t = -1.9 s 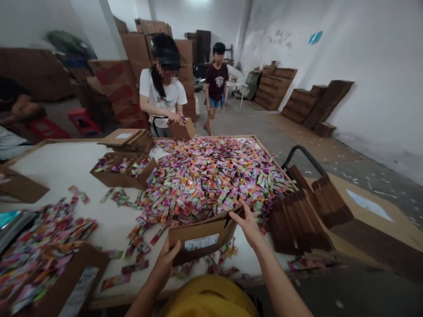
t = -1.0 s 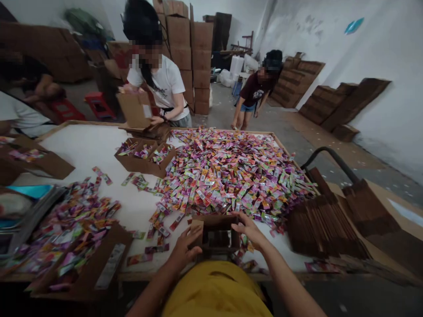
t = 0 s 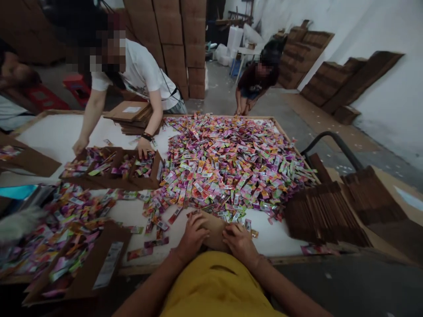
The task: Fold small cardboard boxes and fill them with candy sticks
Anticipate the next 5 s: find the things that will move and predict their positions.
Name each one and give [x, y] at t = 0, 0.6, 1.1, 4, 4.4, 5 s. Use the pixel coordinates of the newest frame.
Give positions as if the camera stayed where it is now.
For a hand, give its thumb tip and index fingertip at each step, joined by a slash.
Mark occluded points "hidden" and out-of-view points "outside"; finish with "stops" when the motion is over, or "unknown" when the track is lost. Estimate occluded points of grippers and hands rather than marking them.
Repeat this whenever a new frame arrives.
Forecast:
small brown cardboard box with label: [215, 232] [200, 225] [182, 204] [89, 285] hidden hidden
small brown cardboard box with label: [405, 198] [405, 198] [405, 198] [405, 198] [405, 198] [413, 204]
left hand: [208, 232]/[211, 231] [195, 234]/[186, 209] [176, 209]/[170, 208] unknown
right hand: [225, 239]/[221, 235] [250, 213]/[249, 209] [206, 181]/[213, 177] [105, 265]/[92, 270] [260, 197]/[256, 188] [374, 196]/[373, 189]

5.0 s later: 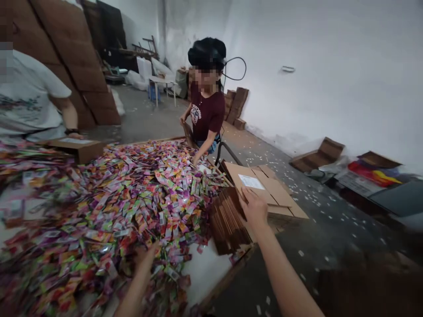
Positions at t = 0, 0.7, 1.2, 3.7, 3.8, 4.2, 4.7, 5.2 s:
small brown cardboard box with label: [263, 188] outside outside outside outside outside outside outside
small brown cardboard box with label: hidden [261, 215] [261, 215] [247, 210] [246, 217] [240, 213] [239, 190] [235, 189]
stack of flattened cardboard boxes: [263, 203] [263, 203] [263, 203] [252, 227] [251, 232] [245, 224] [241, 207] [239, 205]
left hand: [161, 233]/[156, 232] outside outside outside outside outside unknown
right hand: [239, 196]/[239, 190] [167, 251]/[174, 247] [96, 316]/[122, 263] [261, 189]/[267, 180] [262, 198]/[267, 181] [244, 243]/[238, 209] [245, 219]/[242, 194] [246, 216]/[241, 196]

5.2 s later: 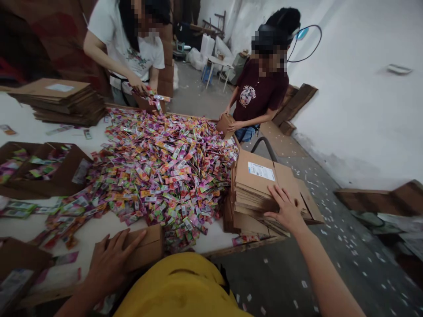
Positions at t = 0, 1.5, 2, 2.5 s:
small brown cardboard box with label: [268, 179] [272, 205] [272, 187] [266, 186]
stack of flattened cardboard boxes: [264, 195] [269, 223] [268, 205] [266, 209]
right hand: [267, 208]/[269, 188] [283, 248]/[289, 226] [271, 227]/[286, 207] [169, 244]/[166, 246]

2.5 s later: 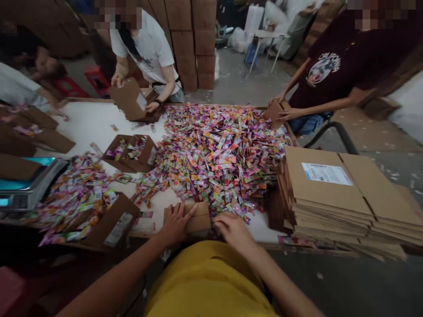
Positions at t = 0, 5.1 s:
small brown cardboard box with label: [188, 220] [113, 223]
right hand: [219, 222]/[216, 223] [123, 197]/[124, 201]

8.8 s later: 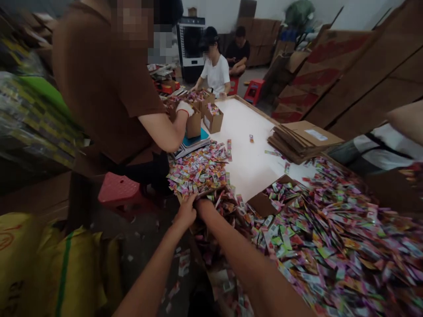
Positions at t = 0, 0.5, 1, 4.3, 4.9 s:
small brown cardboard box with label: [210, 201] [224, 208] [217, 212] hidden hidden
left hand: [191, 210]/[199, 194] [222, 209]/[224, 202] [217, 207]/[217, 202] outside outside

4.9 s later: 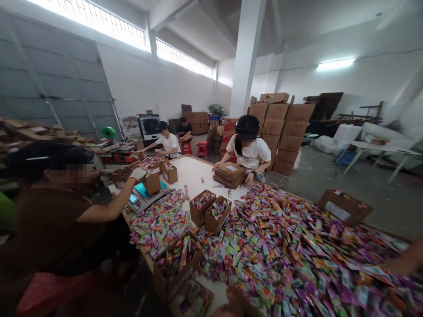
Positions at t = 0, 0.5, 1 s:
small brown cardboard box with label: [241, 305] outside outside
left hand: [242, 308]/[244, 297] outside/[237, 297] outside

